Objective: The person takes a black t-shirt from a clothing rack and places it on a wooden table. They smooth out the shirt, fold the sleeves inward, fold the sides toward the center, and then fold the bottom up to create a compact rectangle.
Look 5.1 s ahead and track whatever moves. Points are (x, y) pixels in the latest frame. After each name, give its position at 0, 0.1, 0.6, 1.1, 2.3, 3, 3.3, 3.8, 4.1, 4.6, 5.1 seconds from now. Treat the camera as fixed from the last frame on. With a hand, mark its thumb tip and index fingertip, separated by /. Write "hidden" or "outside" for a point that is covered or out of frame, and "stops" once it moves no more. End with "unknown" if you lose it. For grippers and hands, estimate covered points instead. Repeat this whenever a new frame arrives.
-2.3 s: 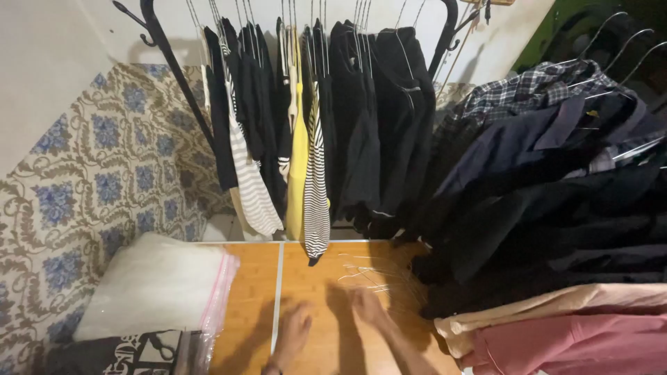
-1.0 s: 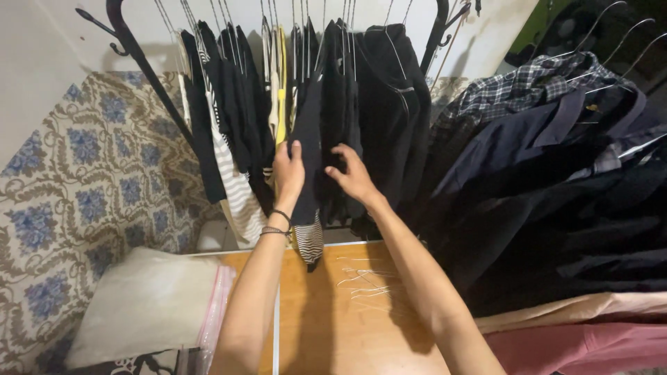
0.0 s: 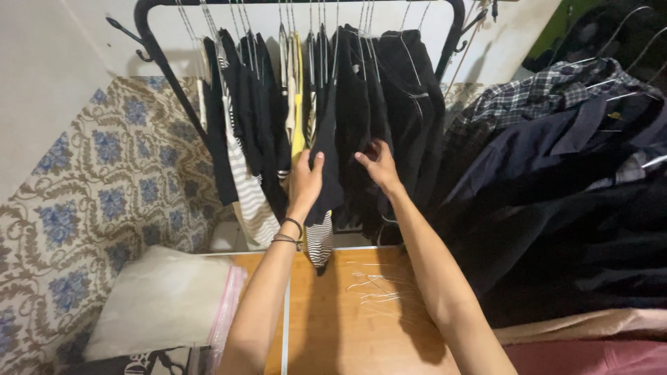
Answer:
black t-shirt with white print: hidden hidden hidden hidden (372, 133) (379, 141) (381, 133) (389, 136) (422, 160) (479, 222) (450, 264)
white wire hanger: hidden hidden hidden hidden hidden (380, 58) (378, 48) (404, 47) (431, 49) (572, 72) (543, 115)
plain dark top: (326, 151) (330, 152) (333, 141) (332, 144) (334, 130) (330, 117) (331, 121) (328, 126) (330, 136) (337, 149) (337, 149)
left hand: (321, 152)/(309, 149) (325, 156)/(314, 151) (340, 170)/(323, 157) (338, 178)/(322, 162) (350, 183)/(356, 156) (345, 181)/(345, 151) (346, 186)/(345, 158) (346, 190)/(345, 163) (347, 197)/(350, 174) (346, 256)/(328, 248) (354, 283)/(376, 280)
right hand: (357, 154)/(373, 141) (357, 153)/(371, 136) (339, 166)/(345, 169) (348, 199)/(362, 197) (359, 156)/(370, 143) (368, 104)/(379, 97) (378, 90)/(383, 83) (420, 115)/(419, 107) (489, 157)/(483, 152) (608, 281)/(600, 274) (569, 323)/(562, 282)

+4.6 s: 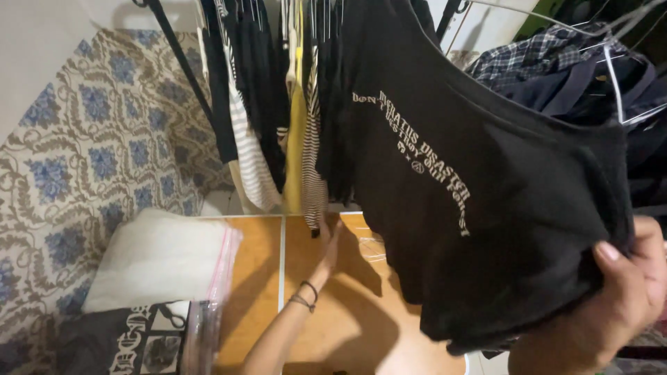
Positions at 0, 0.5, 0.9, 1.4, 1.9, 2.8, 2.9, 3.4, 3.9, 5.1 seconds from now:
black t-shirt with white print: (479, 198) (441, 231) (344, 254) (307, 314) (313, 323) (319, 344) (317, 349) (312, 363) (316, 353) (320, 331)
white wire hanger: (599, 44) (557, 88) (415, 165) (303, 264) (317, 281) (343, 293) (338, 294) (337, 309) (350, 293) (352, 280)
left hand: (339, 220)/(321, 211) (345, 245)/(367, 242) (260, 273)/(273, 262) (222, 303)/(238, 287) (234, 310)/(252, 300) (272, 319)/(271, 312) (270, 324)/(267, 319) (257, 343)/(260, 338) (267, 333)/(268, 328) (277, 319)/(279, 318)
right hand: (598, 259)/(591, 253) (552, 293)/(550, 256) (446, 278)/(442, 258) (360, 308)/(355, 307) (369, 317)/(363, 314) (379, 347)/(370, 333) (378, 353)/(372, 348) outside/(379, 372) (383, 352)/(379, 345) (380, 330)/(373, 322)

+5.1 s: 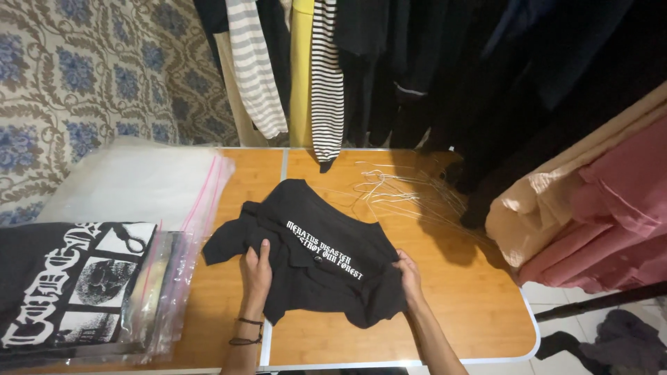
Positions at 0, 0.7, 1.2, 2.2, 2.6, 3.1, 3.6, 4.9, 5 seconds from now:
black t-shirt with white print: (318, 260) (336, 247) (319, 263) (301, 286) (295, 281) (283, 274) stops
white wire hanger: (360, 203) (430, 181) (427, 205) (447, 290) (438, 167) (427, 174) (432, 177) hidden hidden
left hand: (265, 240)/(269, 246) (216, 220)/(223, 219) (228, 274)/(200, 269) (269, 254)/(273, 253) (304, 264)/(306, 264) stops
right hand: (393, 264)/(385, 254) (441, 259)/(433, 237) (427, 293)/(425, 281) (420, 283)/(412, 295) (468, 181)/(451, 180) (427, 168)/(425, 172) (441, 172)/(446, 172) (411, 179)/(417, 171) (411, 185)/(416, 175)

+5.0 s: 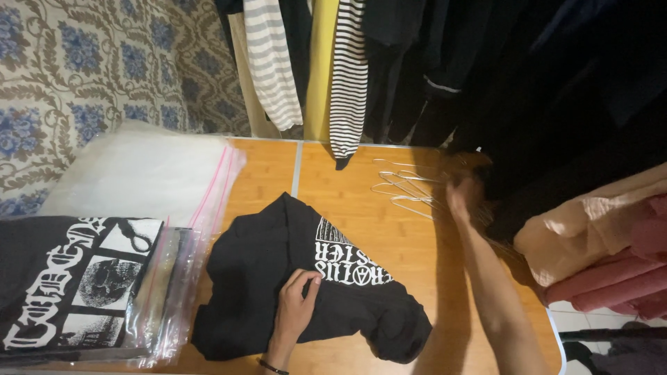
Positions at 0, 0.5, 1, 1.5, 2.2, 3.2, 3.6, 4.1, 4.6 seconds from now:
bunch of wire hangers: (425, 193) (423, 193) (423, 190) (420, 186) (418, 190) (418, 196) (418, 194) (396, 198) (392, 209)
left hand: (317, 277)/(319, 274) (316, 278)/(318, 275) (316, 278)/(318, 275) (316, 277)/(317, 275) (315, 278)/(317, 276) (316, 277)/(317, 275) (322, 277)/(320, 269) (392, 218)/(389, 218) (372, 202)/(374, 199)
right hand: (432, 189)/(437, 179) (422, 215)/(427, 194) (421, 202)/(424, 191) (419, 193)/(424, 189) (419, 199)/(419, 194) (418, 201)/(422, 202) (421, 200)/(423, 199) (399, 207)/(396, 196) (383, 219)/(378, 200)

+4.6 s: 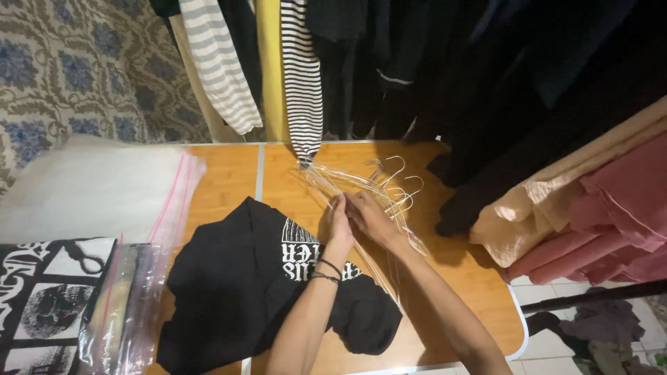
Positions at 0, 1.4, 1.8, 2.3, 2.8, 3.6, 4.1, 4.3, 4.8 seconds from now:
bunch of wire hangers: (363, 203) (362, 200) (359, 201) (363, 200) (363, 199) (398, 177) (411, 167) (409, 170) (404, 172)
left hand: (342, 198)/(344, 195) (337, 192)/(347, 196) (341, 192)/(347, 197) (342, 194)/(348, 196) (351, 198)/(355, 195) (355, 207)/(341, 198) (290, 297)/(289, 281) (276, 319)/(274, 304) (279, 329)/(278, 314)
right hand: (350, 214)/(344, 195) (375, 250)/(380, 220) (376, 248)/(384, 221) (377, 242)/(378, 228) (368, 242)/(380, 214) (403, 207)/(408, 204) (417, 194)/(419, 197) (416, 191)/(421, 188) (409, 196)/(417, 200)

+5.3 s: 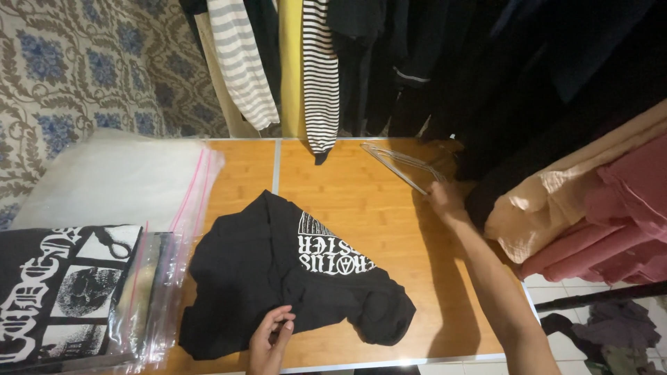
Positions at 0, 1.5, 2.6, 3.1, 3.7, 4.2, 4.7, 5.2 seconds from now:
black t-shirt with white print: (285, 279) (312, 267) (342, 256) (341, 263) (346, 257) (341, 261) (335, 287) (323, 276)
bunch of wire hangers: (415, 174) (429, 190) stops
left hand: (291, 323)/(291, 308) (280, 320)/(261, 289) (252, 291)/(258, 264) (221, 287)/(228, 266) (208, 262)/(209, 244) (208, 262)/(218, 237) (230, 345)/(233, 329) (224, 334)/(223, 322)
right hand: (426, 197)/(427, 195) (415, 226)/(415, 225) (471, 254)/(470, 244) (500, 238)/(500, 228) (489, 214)/(509, 221) (489, 228)/(485, 221) (446, 323)/(464, 305) (452, 300)/(442, 280)

